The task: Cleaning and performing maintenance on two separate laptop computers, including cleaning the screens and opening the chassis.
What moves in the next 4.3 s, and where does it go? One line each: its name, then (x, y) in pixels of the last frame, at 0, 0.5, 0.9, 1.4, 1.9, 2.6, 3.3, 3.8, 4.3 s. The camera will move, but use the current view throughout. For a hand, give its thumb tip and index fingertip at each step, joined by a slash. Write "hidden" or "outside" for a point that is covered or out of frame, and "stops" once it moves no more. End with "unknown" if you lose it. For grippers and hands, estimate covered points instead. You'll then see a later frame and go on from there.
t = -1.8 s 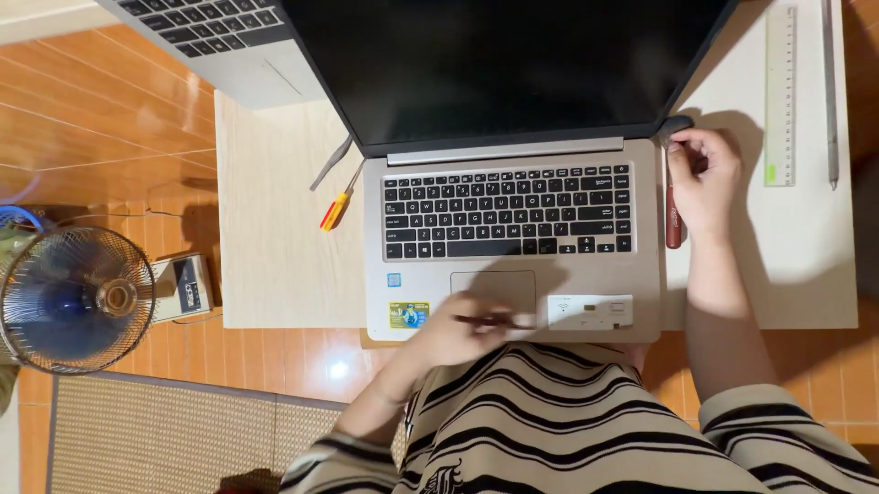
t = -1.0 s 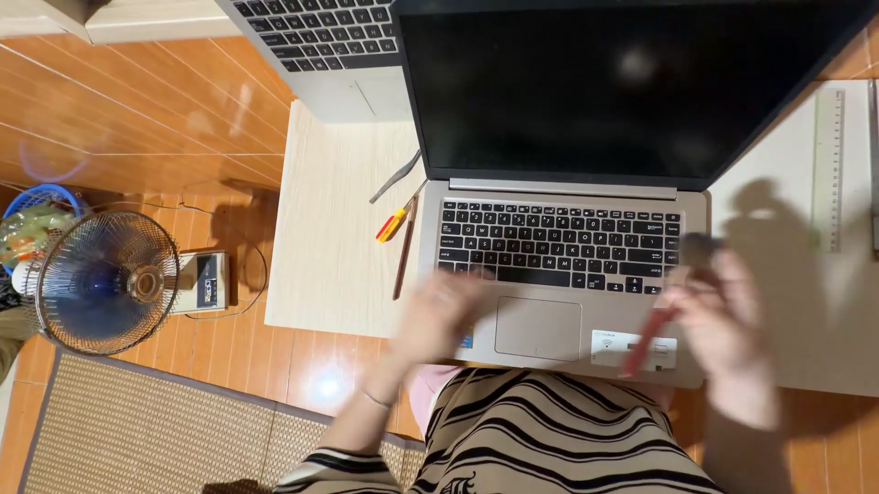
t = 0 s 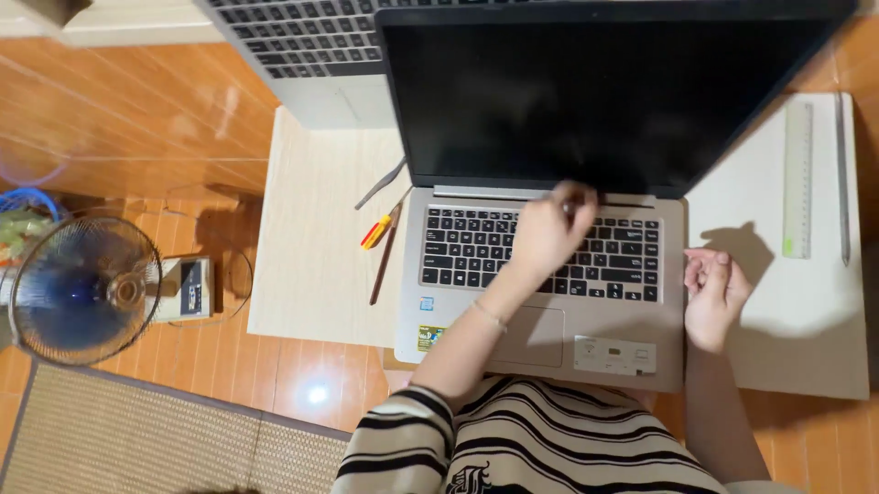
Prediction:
large makeup brush with red handle: (571, 206) (653, 212) (628, 276) (461, 309) (498, 309) (382, 322) (411, 229) (487, 261) (554, 223)
left hand: (596, 209)/(587, 213) (662, 203)/(650, 207) (644, 305)/(638, 304) (453, 305)/(459, 306) (498, 307)/(504, 309) (373, 304)/(382, 312) (411, 225)/(412, 225) (486, 250)/(488, 244) (553, 211)/(552, 210)
right hand: (721, 254)/(689, 256) (752, 264)/(692, 261) (756, 260)/(696, 262) (747, 260)/(694, 265) (736, 258)/(690, 261) (725, 248)/(685, 258) (715, 245)/(684, 254) (708, 246)/(682, 252) (705, 247)/(679, 253)

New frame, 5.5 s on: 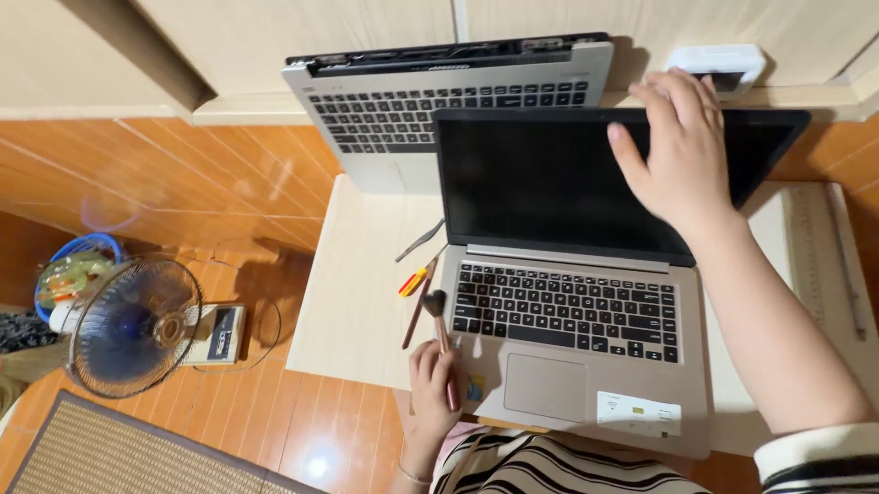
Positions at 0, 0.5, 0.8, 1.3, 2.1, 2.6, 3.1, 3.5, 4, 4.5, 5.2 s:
large makeup brush with red handle: (444, 349) (402, 360) (371, 365) (431, 345) (594, 336) (717, 163) (653, 159) (645, 177) (647, 167) stops
thin brown brush: (419, 306) (419, 306) (419, 306) (419, 306) (419, 306) (419, 306) (419, 306) (419, 306) (422, 283) (416, 277) (408, 284)
silver ASUS laptop: (570, 290) (566, 296) (569, 320) (566, 346) (563, 338) stops
red and yellow screwdriver: (418, 277) (418, 277) (418, 277) (418, 277) (418, 277) (418, 277) (418, 277) (418, 277) (415, 275) (413, 268) (410, 261)
left hand: (462, 376)/(459, 357) (430, 365)/(411, 354) (389, 372)/(377, 357) (455, 378)/(438, 340) (564, 366)/(572, 338) (544, 359)/(550, 322) (538, 361)/(546, 321) (534, 359)/(543, 323) (410, 306)/(405, 294) (426, 302)/(425, 298) (453, 314)/(432, 298)
right hand: (613, 135)/(633, 104) (568, 210)/(611, 172) (587, 420)/(593, 377) (582, 454)/(562, 420) (618, 329)/(620, 294) (745, 139)/(773, 118) (643, 140)/(658, 120) (630, 167)/(645, 141) (701, 314)/(712, 304) (697, 329)/(723, 310) (812, 288)/(868, 279)

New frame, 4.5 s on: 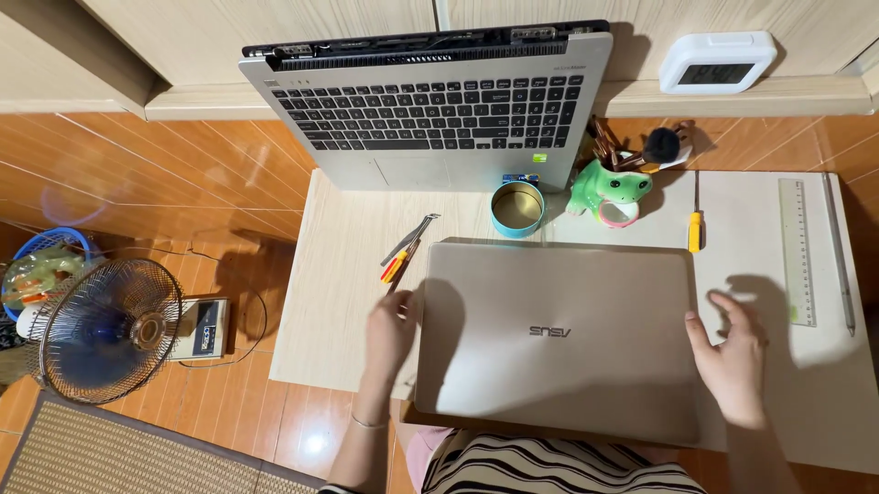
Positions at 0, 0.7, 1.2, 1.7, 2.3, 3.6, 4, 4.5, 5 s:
thin brown brush: (400, 274) (393, 282) (393, 282) (383, 284) (372, 286) (481, 328) (543, 289) (599, 246) (596, 254)
silver ASUS laptop: (555, 336) (555, 336) (554, 341) (435, 344) (241, 355) (332, 307) (337, 300) stops
red and yellow screwdriver: (397, 265) (393, 257) (393, 257) (393, 257) (379, 262) (496, 321) (557, 284) (601, 238) (604, 247)
metal tweezers: (408, 239) (405, 234) (405, 234) (405, 234) hidden (539, 299) (603, 275) (649, 235) (643, 236)
left hand: (412, 300)/(410, 295) (441, 310)/(418, 294) (442, 311)/(428, 324) (316, 387)/(334, 371) (224, 474)/(228, 439) (288, 391)/(310, 415) (336, 358)/(334, 341) (595, 289)/(573, 241) (598, 310)/(575, 257)
right hand: (688, 316)/(713, 296) (798, 269)/(853, 258) (651, 326)/(692, 313) (522, 277)/(541, 236) (399, 268)/(365, 241) (512, 326)/(497, 313) (575, 297)/(560, 281) (607, 252)/(603, 226) (618, 256)/(615, 244)

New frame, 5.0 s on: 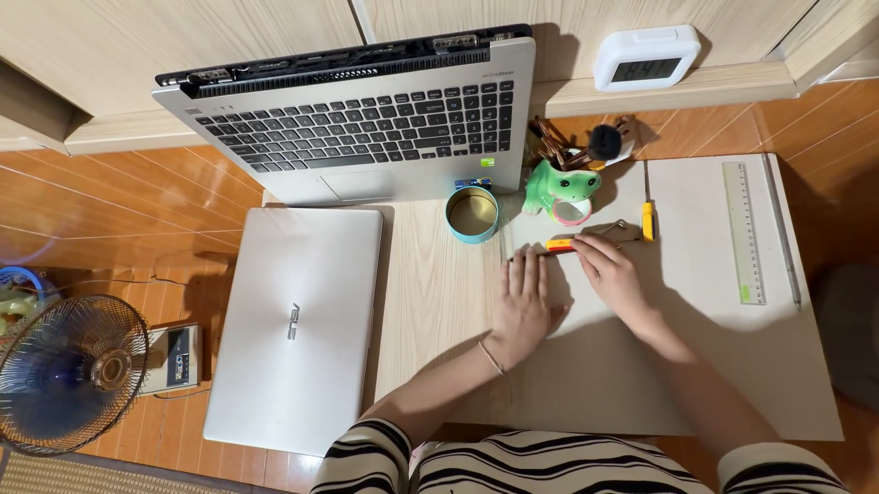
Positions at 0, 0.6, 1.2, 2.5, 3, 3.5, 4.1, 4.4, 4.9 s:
black ASUS laptop with silver keyboard deck: (361, 129) (361, 129) (358, 131) (544, 281) (569, 347) (553, 342) stops
red and yellow screwdriver: (566, 244) (559, 226) stops
metal tweezers: (602, 231) (590, 219) (570, 214) stops
left hand: (565, 307)/(538, 256) (558, 289)/(532, 242) (167, 128)/(150, 104) (240, 271)/(262, 269) (364, 387)/(380, 368) (406, 423)/(434, 405) (416, 417)/(439, 398) stops
right hand: (580, 252)/(576, 240) (574, 240)/(565, 230) (496, 84)/(524, 37) unknown

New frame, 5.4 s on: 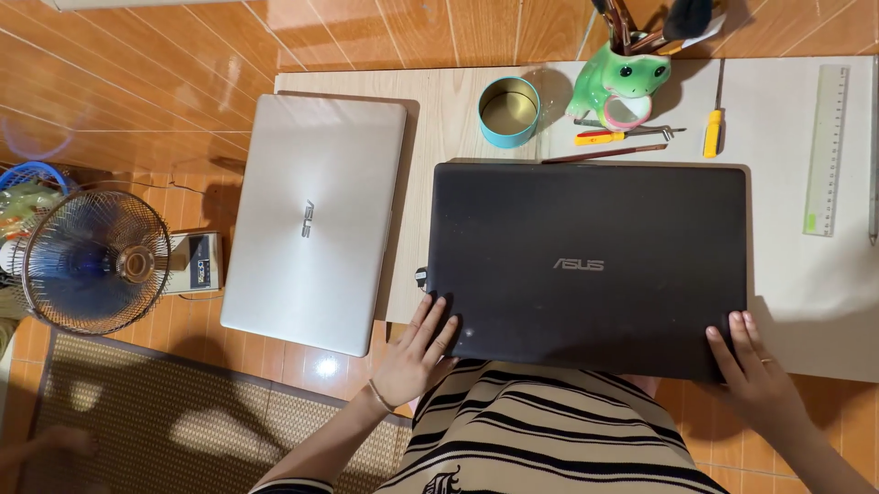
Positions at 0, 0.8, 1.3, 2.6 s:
black ASUS laptop with silver keyboard deck: (586, 266) (587, 264) (588, 265) (616, 253)
left hand: (446, 356)/(454, 317) (416, 287)/(416, 266) (427, 301)/(425, 282) (394, 251)/(422, 198)
right hand: (695, 375)/(714, 327) (699, 373)/(715, 325) (731, 336)/(764, 307) outside

